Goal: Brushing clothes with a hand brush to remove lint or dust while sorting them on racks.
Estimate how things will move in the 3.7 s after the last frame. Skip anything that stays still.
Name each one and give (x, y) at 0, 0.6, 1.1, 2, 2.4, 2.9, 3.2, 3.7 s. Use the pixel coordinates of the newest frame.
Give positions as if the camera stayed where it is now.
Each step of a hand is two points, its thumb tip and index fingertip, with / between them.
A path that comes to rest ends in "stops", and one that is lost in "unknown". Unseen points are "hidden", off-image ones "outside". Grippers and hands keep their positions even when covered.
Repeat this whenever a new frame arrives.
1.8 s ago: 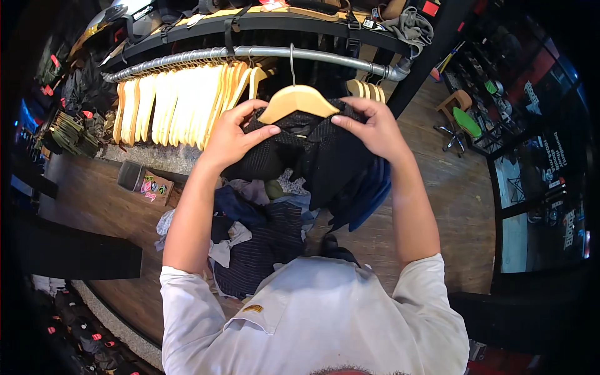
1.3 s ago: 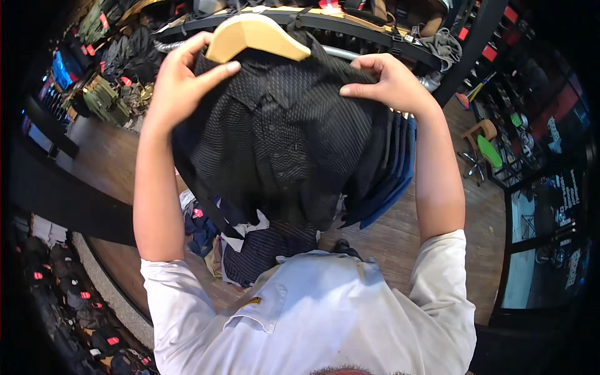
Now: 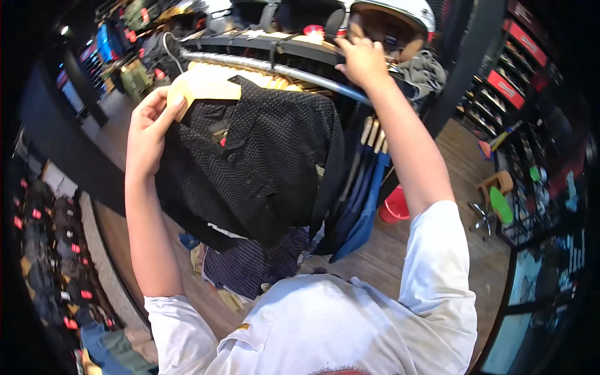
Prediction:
black dotted shirt on a wooden hanger: (251, 159) (235, 180) (195, 208) (214, 201) (237, 168) (209, 192) (187, 185) (195, 164)
wooden clothes brush: (354, 34) (316, 109) (273, 128) (258, 125) (197, 184) (214, 153) (200, 170) (171, 242)
left hand: (180, 99)/(186, 94) (164, 144)/(164, 140) (142, 179)/(142, 174) (146, 185)/(146, 176) (159, 174)/(159, 164) (142, 160)/(143, 151) (145, 125)/(151, 117) (149, 74)/(154, 76)
right hand: (340, 65)/(342, 40) (313, 125)/(300, 119) (251, 136)/(272, 126) (238, 148)/(255, 115) (220, 178)/(213, 156) (231, 179)/(219, 152) (207, 187)/(201, 153) (182, 239)/(173, 234)

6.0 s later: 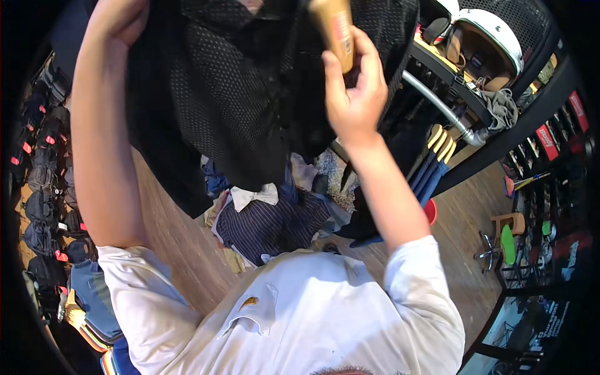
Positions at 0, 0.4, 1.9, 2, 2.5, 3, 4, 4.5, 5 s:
black dotted shirt on a wooden hanger: (267, 89) (287, 83) (280, 103) (287, 99) (267, 119) (260, 133) (253, 133) (280, 149) (269, 164)
wooden clothes brush: (335, 33) (303, 27) (360, 34) (248, 84) (323, 39) (350, 89) (274, 135) (325, 101) (350, 87)
right hand: (292, 92)/(300, 68) (262, 88)/(275, 56) (305, 62)/(323, 47) (269, 89)/(283, 62) (328, 58)/(351, 44) (339, 91)/(353, 84) (264, 156)/(263, 133) (304, 135)/(305, 103) (341, 97)/(360, 84)

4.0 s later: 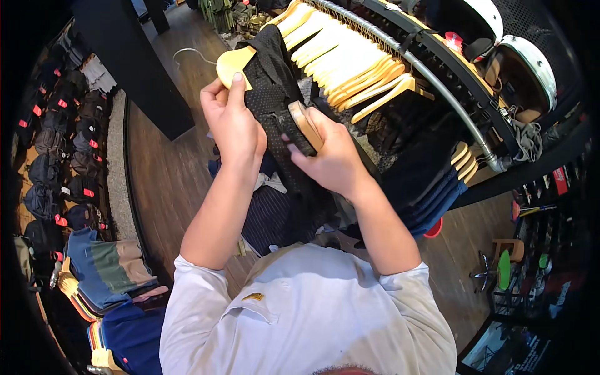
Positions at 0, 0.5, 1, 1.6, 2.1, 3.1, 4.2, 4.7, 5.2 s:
black dotted shirt on a wooden hanger: (281, 122) (309, 144) (296, 157) (319, 155) (311, 142) (356, 109) (320, 102) (310, 99) (358, 84)
wooden clothes brush: (304, 128) (363, 101) (391, 91) (362, 102) (414, 93) (274, 207) (319, 204) (341, 180) (255, 92)
left hand: (233, 75)/(225, 77) (258, 79)/(220, 51) (263, 95)/(265, 93) (272, 114)/(272, 105) (266, 91)/(267, 92) outside outside unknown
right hand: (291, 148)/(293, 124) (337, 133)/(342, 99) (381, 100)/(401, 90) (349, 116)/(373, 91) (397, 98)/(415, 86) (269, 204)/(256, 199) (326, 197)/(322, 192) (348, 179)/(348, 171) (285, 95)/(298, 69)

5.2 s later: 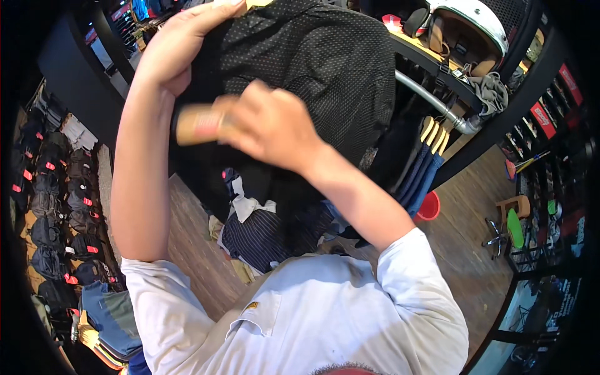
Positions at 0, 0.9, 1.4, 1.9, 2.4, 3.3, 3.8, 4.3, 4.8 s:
black dotted shirt on a wooden hanger: (291, 94) (300, 120) (312, 110) (318, 105) (289, 112) (231, 135) (231, 142) (237, 123) (217, 136)
wooden clothes brush: (208, 125) (311, 38) (245, 116) (243, 109) (402, 75) (300, 101) (227, 131) (254, 213) (281, 217)
left hand: (218, 9)/(237, 10) (231, 24)/(253, 29) (231, 26)/(250, 27) (228, 20)/(250, 22) (184, 34)/(205, 32) (123, 66)/(142, 60) (198, 28)/(211, 31) outside outside
right hand: (235, 120)/(238, 96) (282, 80)/(298, 61) (280, 103)/(292, 94) (247, 146)/(247, 126) (388, 72)/(382, 77) (324, 131)/(327, 128) (252, 147)/(253, 122) (280, 209)/(259, 198) (300, 213)/(284, 200)

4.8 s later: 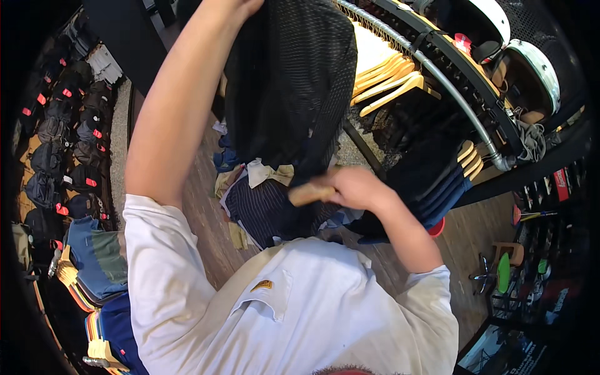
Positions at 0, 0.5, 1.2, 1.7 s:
black dotted shirt on a wooden hanger: (286, 89) (309, 71) (319, 86) (324, 99)
wooden clothes brush: (312, 192) (344, 34) (318, 45) (295, 67)
right hand: (332, 194)/(321, 177) (325, 50)/(349, 38) (332, 57)/(354, 36) (317, 74)/(335, 48)

